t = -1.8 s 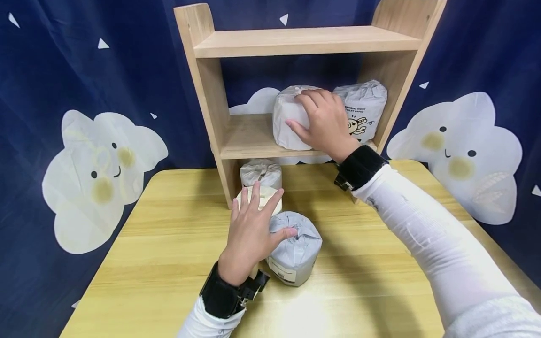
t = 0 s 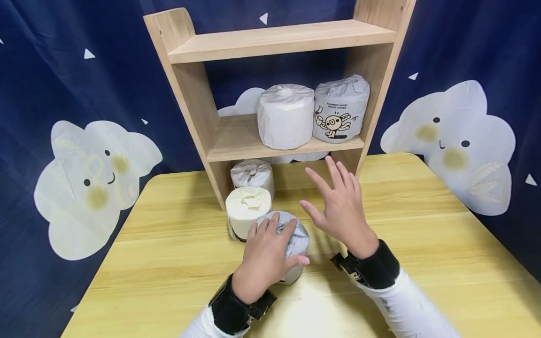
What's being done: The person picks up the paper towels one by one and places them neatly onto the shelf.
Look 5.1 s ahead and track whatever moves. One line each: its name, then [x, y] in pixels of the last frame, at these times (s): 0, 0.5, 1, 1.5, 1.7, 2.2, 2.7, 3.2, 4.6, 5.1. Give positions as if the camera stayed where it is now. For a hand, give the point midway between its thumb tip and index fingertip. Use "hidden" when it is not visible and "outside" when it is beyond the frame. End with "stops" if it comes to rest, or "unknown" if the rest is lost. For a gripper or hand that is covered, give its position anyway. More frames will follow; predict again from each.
right hand: [304, 187] [309, 189] [310, 188] [312, 188] stops

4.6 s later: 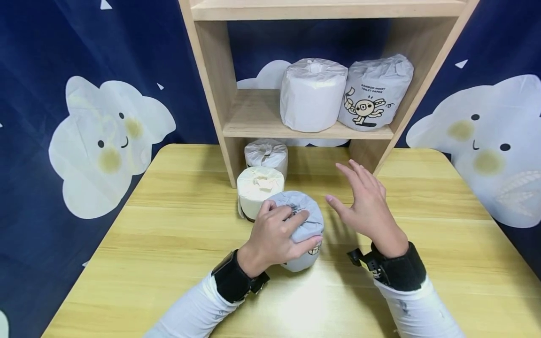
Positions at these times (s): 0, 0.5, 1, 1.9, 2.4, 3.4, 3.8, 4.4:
gray wrapped paper roll: [296, 231] [297, 230] [296, 228] [298, 216] [293, 205] [280, 185] [276, 181] [269, 169]
left hand: [315, 228] [316, 227] [316, 224] [320, 215] [315, 203] [302, 182] [298, 175] [293, 161]

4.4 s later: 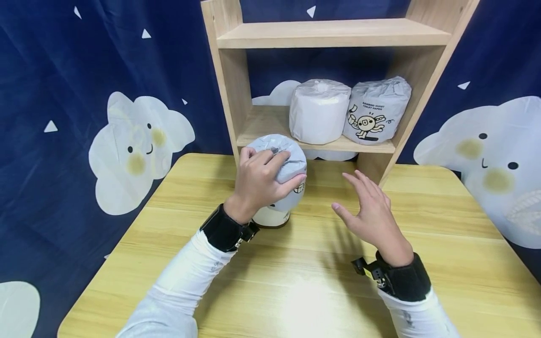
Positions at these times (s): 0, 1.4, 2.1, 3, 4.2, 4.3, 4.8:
gray wrapped paper roll: [276, 173] [270, 147] [271, 134] [267, 120] [266, 111] stops
left hand: [297, 166] [287, 136] [290, 121] [284, 106] [283, 95] stops

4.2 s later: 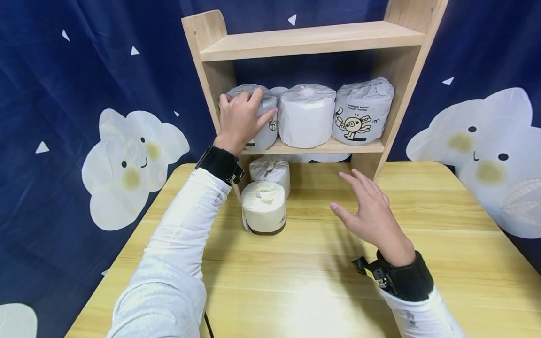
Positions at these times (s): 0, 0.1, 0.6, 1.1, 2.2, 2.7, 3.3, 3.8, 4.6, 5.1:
left hand: [269, 102] [269, 101] [269, 99] [270, 101] [270, 102] [271, 105] [274, 116] [273, 131] [266, 161] [269, 175]

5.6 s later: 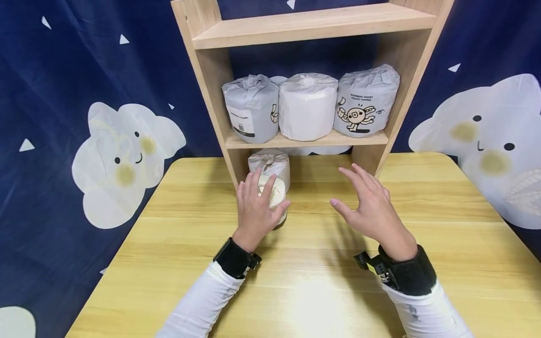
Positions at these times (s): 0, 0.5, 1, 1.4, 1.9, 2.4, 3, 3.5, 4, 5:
cream paper roll with brown band: [267, 200] [265, 199] [265, 200] [266, 200] [266, 202] [266, 204] [266, 205] [271, 205] [273, 198] [270, 178]
left hand: [283, 190] [283, 196] [282, 195] [281, 195] [281, 197] [281, 198] [281, 200] [285, 200] [288, 195] [286, 175]

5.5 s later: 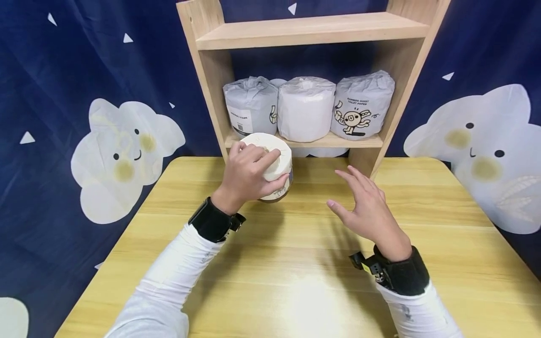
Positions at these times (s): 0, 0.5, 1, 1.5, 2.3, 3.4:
cream paper roll with brown band: [265, 166] [267, 156] [266, 142] [267, 126] [272, 96] hidden
left hand: [283, 164] [284, 152] [283, 137] [285, 120] [292, 86] unknown

